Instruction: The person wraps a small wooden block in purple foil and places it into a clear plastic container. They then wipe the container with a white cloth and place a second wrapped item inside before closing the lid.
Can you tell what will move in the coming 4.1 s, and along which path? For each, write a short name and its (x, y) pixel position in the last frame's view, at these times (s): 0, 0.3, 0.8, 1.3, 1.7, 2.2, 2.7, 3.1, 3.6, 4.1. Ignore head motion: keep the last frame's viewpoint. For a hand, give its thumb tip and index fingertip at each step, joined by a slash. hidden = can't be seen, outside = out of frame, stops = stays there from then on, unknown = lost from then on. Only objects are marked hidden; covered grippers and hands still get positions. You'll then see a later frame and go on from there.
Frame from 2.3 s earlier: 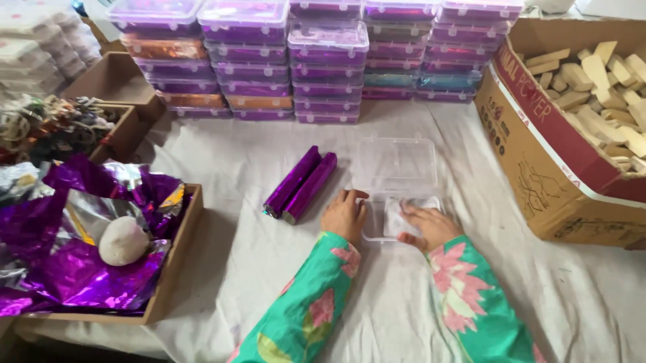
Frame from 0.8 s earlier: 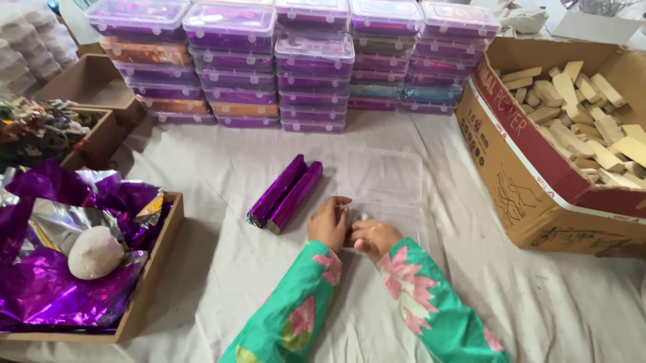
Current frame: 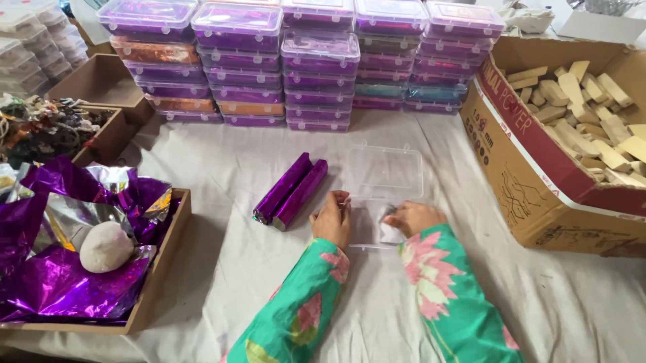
white cloth: (391, 226) (364, 215) (361, 218) (362, 217) (379, 218) (374, 212) (376, 213) (387, 217) (365, 220) (361, 219)
right hand: (383, 222)/(393, 220) (343, 260)/(356, 240) (352, 249)/(359, 237) (349, 252)/(358, 237) (373, 237)/(377, 227) (362, 242)/(372, 221) (367, 241)/(373, 226) (377, 228)/(387, 221) (361, 244)/(370, 231) (354, 247)/(361, 234)

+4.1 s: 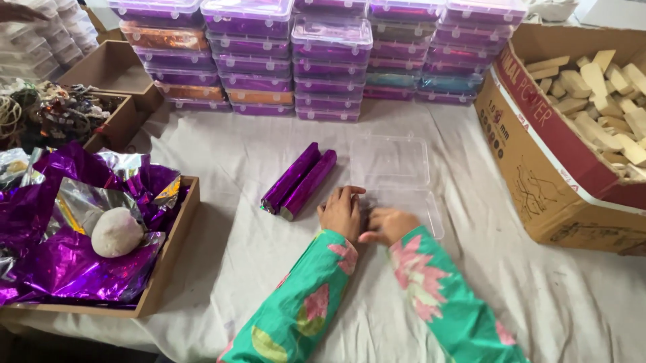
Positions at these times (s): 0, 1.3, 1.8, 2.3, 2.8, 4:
white cloth: (368, 212) (396, 204) (396, 201) (386, 202) (368, 209) (388, 209)
left hand: (357, 199)/(360, 193) (356, 198)/(359, 193) (356, 199)/(360, 193) (356, 199)/(358, 193) (356, 198)/(353, 189) (354, 196)/(347, 186)
right hand: (361, 240)/(368, 227) (388, 218)/(402, 214) (384, 226)/(392, 216) (386, 222)/(389, 210) (372, 232)/(377, 216) (386, 225)/(396, 220)

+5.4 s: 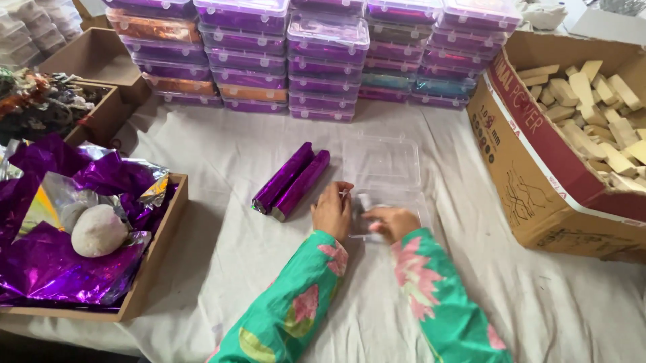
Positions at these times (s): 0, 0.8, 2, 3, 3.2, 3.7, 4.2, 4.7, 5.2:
white cloth: (364, 209) (374, 207) (398, 204) (371, 204) (398, 199) (366, 213) (387, 211) (361, 211) (362, 213)
right hand: (372, 229)/(366, 215) (364, 229)/(369, 212) (375, 224)/(388, 210) (369, 230)/(369, 216) (384, 220)/(392, 208) (374, 228)/(373, 221) (378, 224)/(382, 210) (358, 236)/(356, 210) (361, 236)/(362, 224)

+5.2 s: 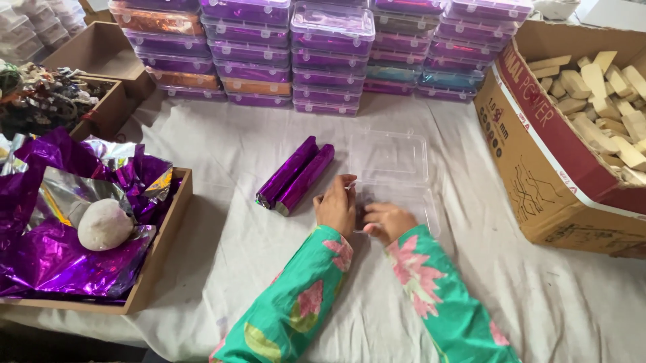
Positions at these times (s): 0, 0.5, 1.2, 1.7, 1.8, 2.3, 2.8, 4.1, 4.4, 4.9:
white cloth: (364, 208) (384, 206) (402, 207) (406, 200) (398, 204) (377, 206) (382, 219) (377, 207) (384, 209) (375, 211)
right hand: (364, 231)/(364, 219) (376, 225)/(378, 212) (374, 219)/(402, 215) (379, 208)/(396, 202) (381, 203)/(391, 197) (358, 233)/(359, 203) (386, 212)/(366, 227) (362, 233)/(359, 218) (381, 209)/(382, 202) (371, 222)/(370, 220)

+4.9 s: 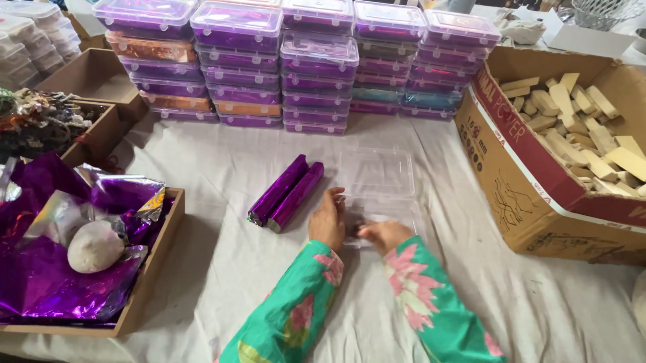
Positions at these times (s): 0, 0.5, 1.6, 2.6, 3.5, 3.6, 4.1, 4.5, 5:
white cloth: (365, 224) (364, 225) (388, 219) (398, 219) (389, 223) (391, 211) (362, 216) (380, 226) (464, 203)
right hand: (362, 234)/(361, 233) (355, 239)/(359, 226) (375, 224)/(381, 211) (363, 238)/(400, 239) (381, 215)/(389, 214) (372, 227)/(384, 212) (359, 239)/(352, 228) (377, 216)/(361, 235) (448, 181)/(448, 191)

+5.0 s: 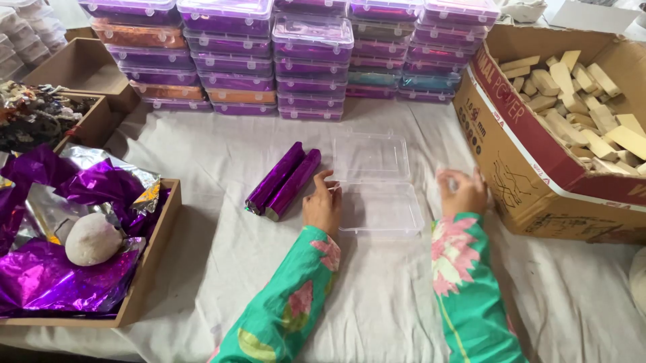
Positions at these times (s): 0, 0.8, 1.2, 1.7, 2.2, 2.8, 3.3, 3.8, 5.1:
white cloth: (459, 188) (472, 195) stops
purple foil-wrapped block: (294, 185) (302, 180) (302, 179) (318, 168) (379, 189) (419, 169) (368, 209) stops
left hand: (338, 190)/(329, 174) (301, 186)/(295, 167) (304, 191)/(297, 172) (326, 176)/(301, 159) (366, 200)/(355, 175) (348, 183)/(333, 163) (335, 191)/(325, 180) (362, 206)/(360, 195) (370, 230)/(355, 208)
right hand: (445, 165)/(445, 175) (390, 199)/(400, 177) (388, 200)/(400, 177) (397, 182)/(406, 164) (385, 197)/(382, 179) (425, 184)/(415, 169) (377, 224)/(376, 196) (370, 229)/(373, 204) (406, 184)/(406, 178)

